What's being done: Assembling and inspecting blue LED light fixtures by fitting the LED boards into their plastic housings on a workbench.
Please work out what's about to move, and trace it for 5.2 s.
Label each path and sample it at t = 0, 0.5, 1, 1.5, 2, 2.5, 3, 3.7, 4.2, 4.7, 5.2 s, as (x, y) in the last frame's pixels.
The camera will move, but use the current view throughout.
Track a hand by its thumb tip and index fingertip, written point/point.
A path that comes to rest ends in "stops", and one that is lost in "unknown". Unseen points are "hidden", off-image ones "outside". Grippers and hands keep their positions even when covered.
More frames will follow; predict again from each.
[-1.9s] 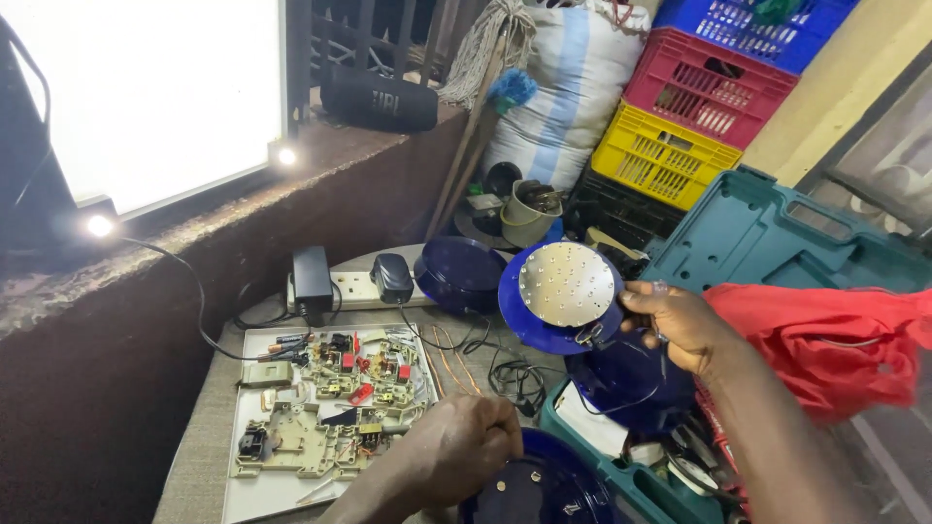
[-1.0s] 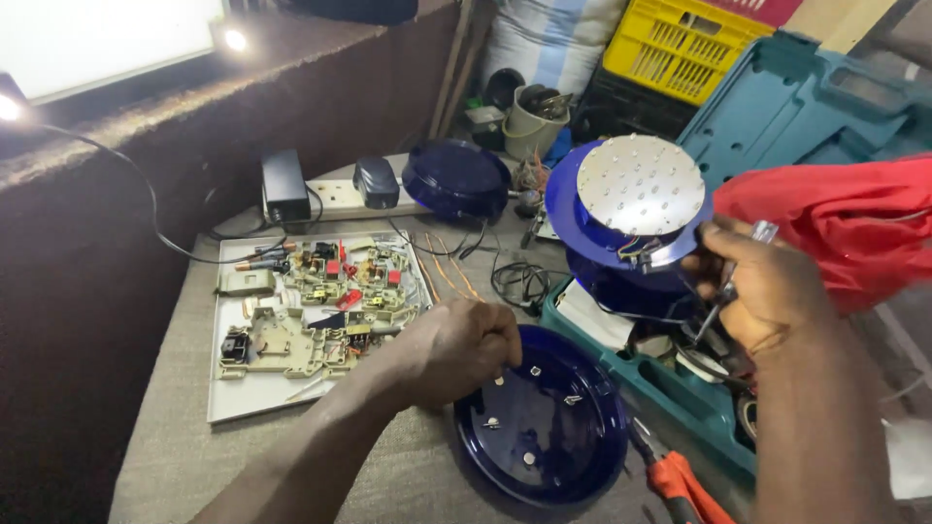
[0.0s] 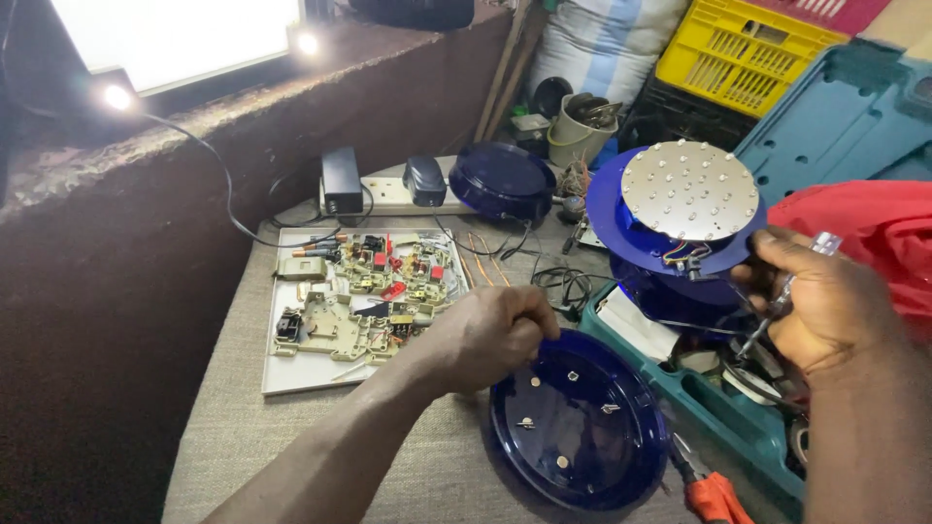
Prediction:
round LED board on blue base: (680, 204) (683, 206) (670, 213) (668, 217) (673, 216) (674, 216) (678, 213) (664, 215) (660, 214) (613, 228) (597, 234)
clear-handled screwdriver: (786, 295) (786, 299) (777, 299) (777, 297) (780, 297) (782, 299) (783, 304) (764, 303) (759, 304) (745, 261) (726, 259)
left hand: (521, 330)/(548, 343) (482, 204)/(498, 180) (483, 189)/(495, 186) (494, 201)/(496, 182) (499, 198)/(500, 178) (493, 209)/(498, 185) (481, 202)/(496, 200) (482, 230)/(491, 202) (500, 216)/(503, 188) (533, 248)/(547, 240) (528, 266)/(526, 254)
right hand: (756, 238)/(759, 231) (761, 242)/(749, 234) (749, 242)/(745, 239) (746, 246)/(740, 239) (752, 247)/(750, 240) (754, 246)/(749, 243) (758, 244)/(755, 241) (740, 241)/(736, 239) (739, 241)/(733, 239) (698, 247)/(688, 231) (675, 251)/(660, 243)

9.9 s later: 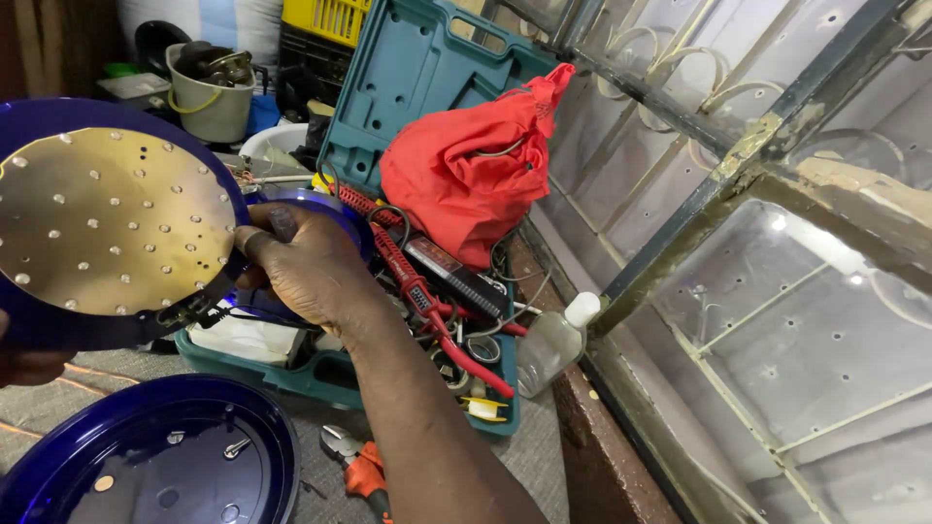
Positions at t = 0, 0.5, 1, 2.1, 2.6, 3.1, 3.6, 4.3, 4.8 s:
round LED board on blue base: (109, 223) (107, 228) (106, 223) (65, 231) (53, 229) (37, 231) (24, 232) outside (46, 232)
clear-handled screwdriver: (282, 227) hidden hidden (297, 210) (281, 217) (253, 232) (222, 227) (198, 334) (222, 364)
thin black power cable with plug: hidden hidden hidden (216, 322) (216, 322) (216, 322) (124, 287) (147, 288) (171, 300)
right hand: (238, 234)/(240, 214) (241, 239)/(241, 211) (235, 237)/(222, 233) (245, 218)/(225, 195) (237, 223)/(220, 228) (192, 243)/(187, 258) (151, 225)/(154, 228) (117, 331)/(132, 339) (148, 303)/(162, 316)

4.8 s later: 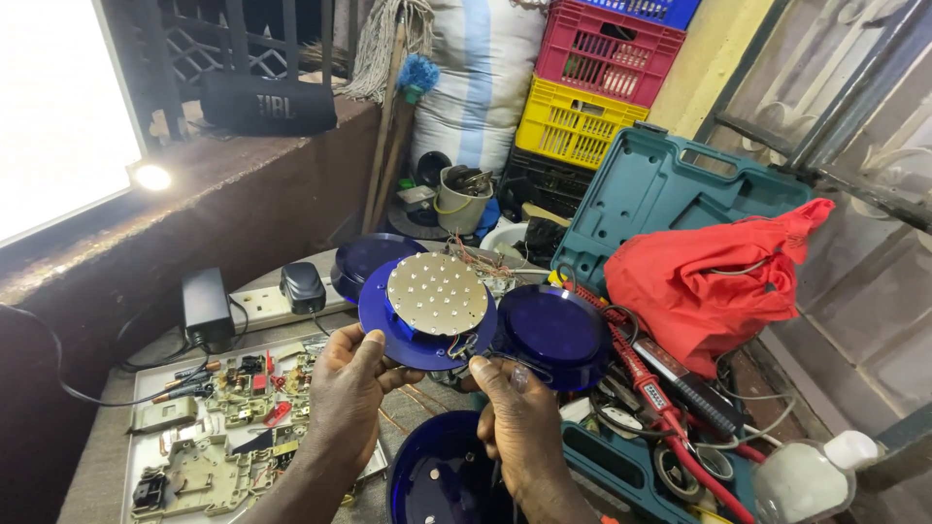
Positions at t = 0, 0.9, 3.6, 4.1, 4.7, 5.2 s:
clear-handled screwdriver: (510, 415) (508, 420) (481, 436) (496, 400) hidden hidden
thin black power cable with plug: (484, 361) (479, 381) (461, 387) (454, 359) (442, 335) (452, 353)
left hand: (376, 329)/(385, 327) (383, 340)/(391, 335) (400, 450)/(401, 435) (449, 373)/(460, 359) (424, 340)/(443, 341) (440, 354)/(451, 354)
right hand: (477, 361)/(475, 371) (480, 373)/(478, 391) (434, 395)/(439, 420) (459, 386)/(448, 396) (575, 351)/(613, 362) (582, 355)/(590, 367)

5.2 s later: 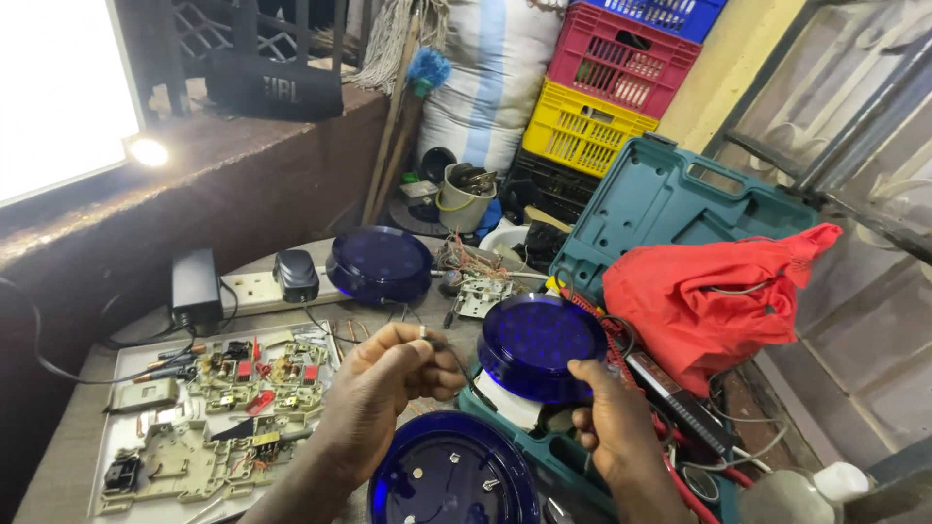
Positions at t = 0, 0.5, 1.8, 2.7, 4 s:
round blue plastic light housing: (542, 346) (533, 319) (509, 330) (506, 318) (505, 316)
clear-handled screwdriver: hidden (583, 413) (564, 426) (563, 415) (544, 418)
thin black power cable with plug: (441, 351) (493, 400) (477, 416) (472, 414) (443, 371)
left hand: (428, 350)/(439, 351) (490, 392)/(496, 409) (468, 395)/(469, 425) (458, 393)/(464, 418) (454, 373)/(440, 384)
right hand: (572, 362)/(579, 374) (585, 349)/(592, 364) (563, 355)/(549, 370) (564, 354)/(544, 351) (558, 349)/(554, 367)

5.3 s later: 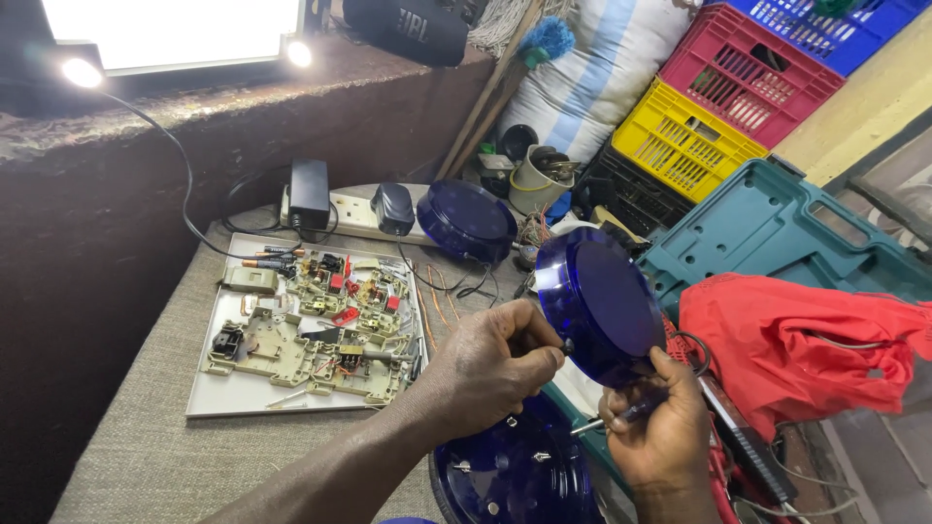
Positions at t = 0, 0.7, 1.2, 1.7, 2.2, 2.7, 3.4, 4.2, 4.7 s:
round blue plastic light housing: (600, 306) (600, 298) (611, 294) (605, 288) (606, 282) (616, 302) (552, 330) (553, 329) (562, 329)
clear-handled screwdriver: (623, 413) (614, 411) (622, 408) (622, 406) (624, 407) (644, 410) (619, 400) (673, 390) (685, 392)
thin black power cable with plug: (556, 354) (536, 374) (540, 375) (549, 373) (539, 371) (606, 391) (606, 391) hidden hidden
left hand: (557, 353)/(554, 358) (550, 352)/(544, 347) (564, 335)/(566, 343) (563, 337)/(554, 343) (555, 329)/(548, 346) (533, 310)/(552, 343) (474, 258)/(548, 285) stops
right hand: (654, 349)/(645, 368) (648, 350)/(640, 372) (663, 350)/(657, 380) (658, 346)/(640, 369) (654, 345)/(646, 379) (678, 349)/(661, 363) (618, 353)/(607, 376) (635, 360)/(624, 313) (643, 359)/(628, 302)

